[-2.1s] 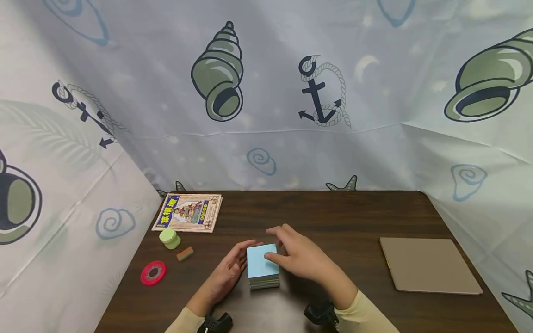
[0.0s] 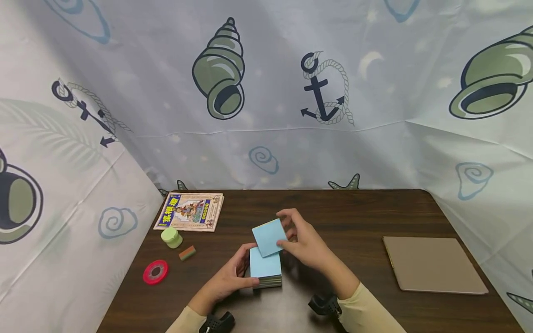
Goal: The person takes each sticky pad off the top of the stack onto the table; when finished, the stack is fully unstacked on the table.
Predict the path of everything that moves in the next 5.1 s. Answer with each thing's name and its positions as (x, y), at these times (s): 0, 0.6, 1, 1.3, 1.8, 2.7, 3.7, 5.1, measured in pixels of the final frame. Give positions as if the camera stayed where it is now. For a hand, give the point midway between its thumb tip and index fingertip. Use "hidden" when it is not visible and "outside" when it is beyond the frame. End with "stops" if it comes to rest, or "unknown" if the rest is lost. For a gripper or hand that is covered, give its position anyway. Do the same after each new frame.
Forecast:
blue sticky note pad: (271, 238) (280, 215) (274, 207) (272, 208) (268, 211) stops
right hand: (270, 229) (281, 211) (274, 204) (270, 207) (266, 211) (273, 208) (258, 243) (262, 260)

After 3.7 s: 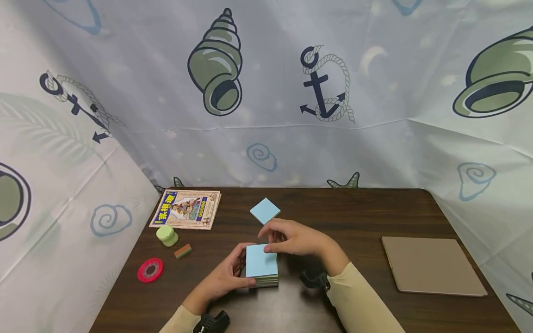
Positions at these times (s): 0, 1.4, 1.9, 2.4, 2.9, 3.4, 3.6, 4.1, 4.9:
blue sticky note pad: (261, 261) (262, 260) (266, 249) (265, 241) (275, 225) (292, 202) (294, 201) (298, 207) (294, 207)
right hand: (255, 243) (259, 261) (262, 249) (261, 233) (269, 215) (289, 195) (292, 193) (297, 199) (290, 208)

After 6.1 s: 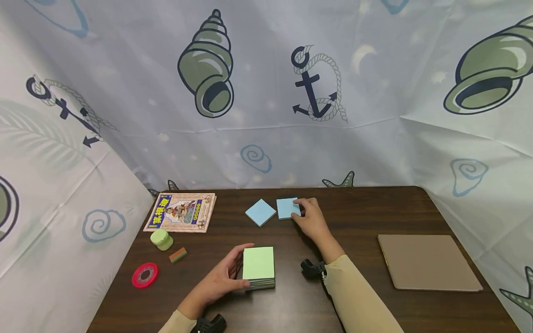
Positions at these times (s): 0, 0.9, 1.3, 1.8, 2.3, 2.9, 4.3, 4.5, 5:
green sticky note pad: (258, 263) (258, 263) (258, 263) (258, 263) (258, 262) (264, 257) (317, 204) stops
right hand: (286, 207) (259, 227) (249, 249) (253, 265) (256, 263) (259, 257) (313, 201) stops

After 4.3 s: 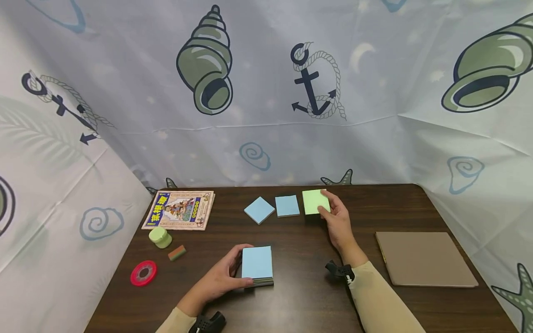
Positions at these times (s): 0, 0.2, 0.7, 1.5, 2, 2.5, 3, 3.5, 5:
blue sticky note pad: (257, 262) (257, 262) (257, 262) (257, 262) (257, 262) (257, 262) (257, 262) (257, 262) (263, 248)
right hand: (312, 199) (314, 200) (311, 203) (308, 205) (309, 204) (306, 202) (274, 225) (256, 248) (257, 244)

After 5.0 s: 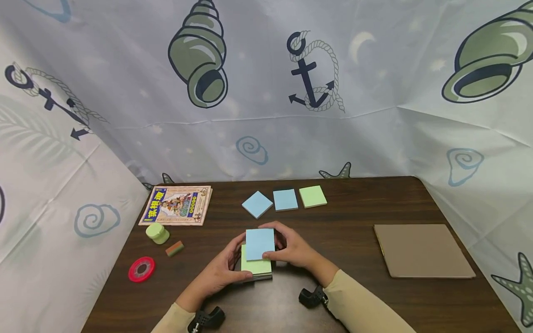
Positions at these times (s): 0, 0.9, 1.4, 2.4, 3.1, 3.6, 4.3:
blue sticky note pad: (260, 244) (307, 206) (343, 196) (341, 200) stops
right hand: (255, 239) (302, 200) (338, 192) (332, 198) (325, 190) (299, 200) (260, 233)

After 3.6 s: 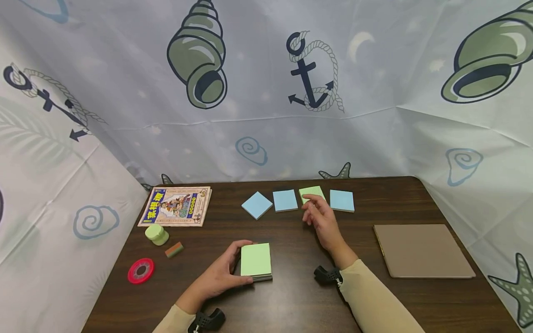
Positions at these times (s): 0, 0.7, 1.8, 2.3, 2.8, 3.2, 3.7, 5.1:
green sticky note pad: (256, 259) (256, 259) (256, 258) (260, 253) (280, 236) (293, 220) stops
right hand: (299, 200) (260, 233) (251, 255) (256, 250) (277, 229) (290, 219) (289, 219) (284, 222)

